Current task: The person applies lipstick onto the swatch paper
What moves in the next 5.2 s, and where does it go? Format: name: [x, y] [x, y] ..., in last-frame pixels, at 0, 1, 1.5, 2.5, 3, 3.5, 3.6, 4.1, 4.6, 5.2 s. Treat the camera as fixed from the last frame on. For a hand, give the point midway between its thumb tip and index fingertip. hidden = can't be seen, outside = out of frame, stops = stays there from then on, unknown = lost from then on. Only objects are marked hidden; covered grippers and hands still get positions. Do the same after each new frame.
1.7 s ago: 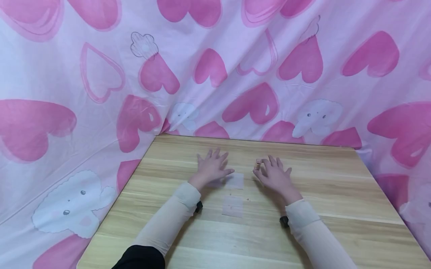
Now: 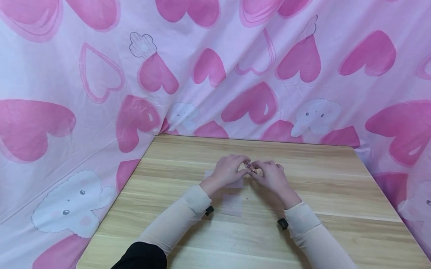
right hand: [251, 171] [250, 173] [250, 172] [250, 172] [250, 173] [254, 172] [255, 172] [258, 171] stops

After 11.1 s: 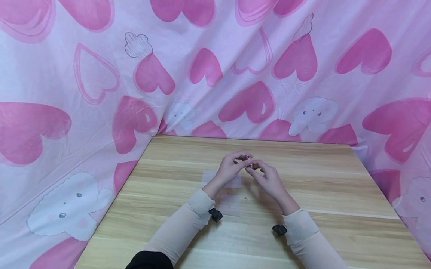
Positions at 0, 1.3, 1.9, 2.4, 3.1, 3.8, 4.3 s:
left hand: [254, 158] [252, 157] [250, 158] [251, 159] [251, 160] [250, 161] [241, 162]

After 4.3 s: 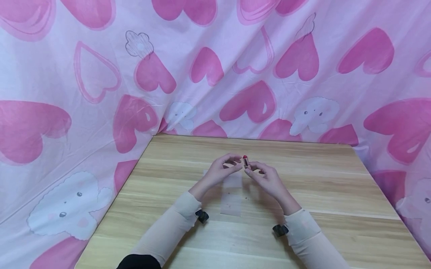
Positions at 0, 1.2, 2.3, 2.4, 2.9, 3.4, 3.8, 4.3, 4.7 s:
rose-gold lipstick tube: [246, 163] [241, 165] [222, 168] [221, 168] [220, 168] [219, 169] stops
left hand: [242, 162] [209, 175] unknown
right hand: [247, 169] [241, 173] [225, 175] [224, 174] [223, 173] [222, 173] [220, 173] stops

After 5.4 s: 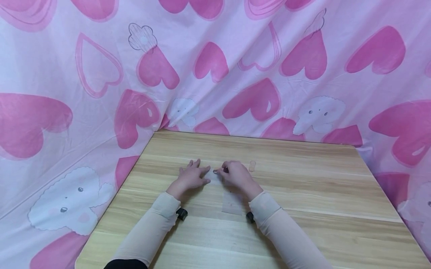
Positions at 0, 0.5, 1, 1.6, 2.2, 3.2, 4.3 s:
rose-gold lipstick tube: [220, 170] [219, 172] [219, 173] [218, 175] [219, 175] [226, 173] [243, 173]
right hand: [220, 173] [219, 175] [218, 176] [218, 177] [218, 179] [228, 176] [245, 175]

